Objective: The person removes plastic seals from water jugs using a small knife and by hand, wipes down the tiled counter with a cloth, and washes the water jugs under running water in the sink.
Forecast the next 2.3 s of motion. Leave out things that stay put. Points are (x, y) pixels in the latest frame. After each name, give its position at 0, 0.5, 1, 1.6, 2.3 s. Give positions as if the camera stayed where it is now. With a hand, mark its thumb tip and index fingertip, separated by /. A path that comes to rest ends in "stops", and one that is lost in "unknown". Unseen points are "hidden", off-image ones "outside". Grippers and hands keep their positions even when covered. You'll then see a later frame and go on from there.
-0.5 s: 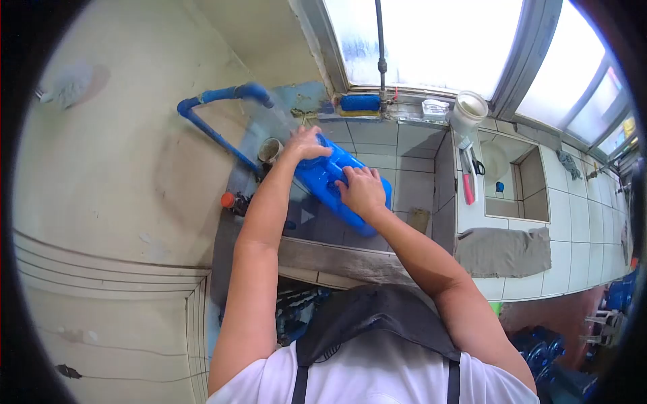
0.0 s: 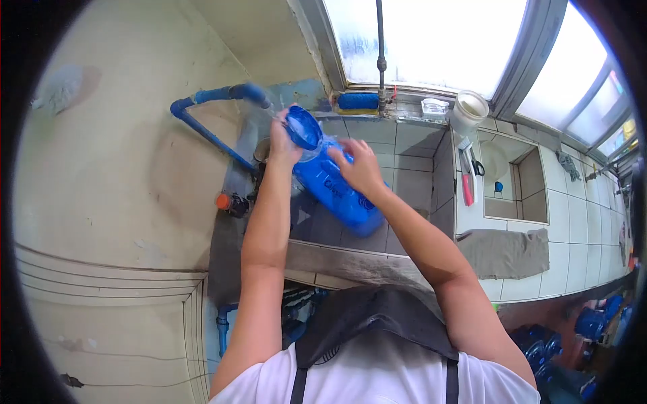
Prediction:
round dark blue jug lid: (302, 128) (307, 135) (480, 198) (493, 243) (493, 243)
left hand: (291, 107)/(301, 104) (289, 128)/(286, 120) (327, 145)/(304, 123) (328, 163)/(297, 136) (333, 186)/(289, 177)
right hand: (329, 154)/(341, 146) (319, 138)/(322, 121) (492, 193)/(494, 182) (425, 202)/(428, 194) (409, 214)/(412, 203)

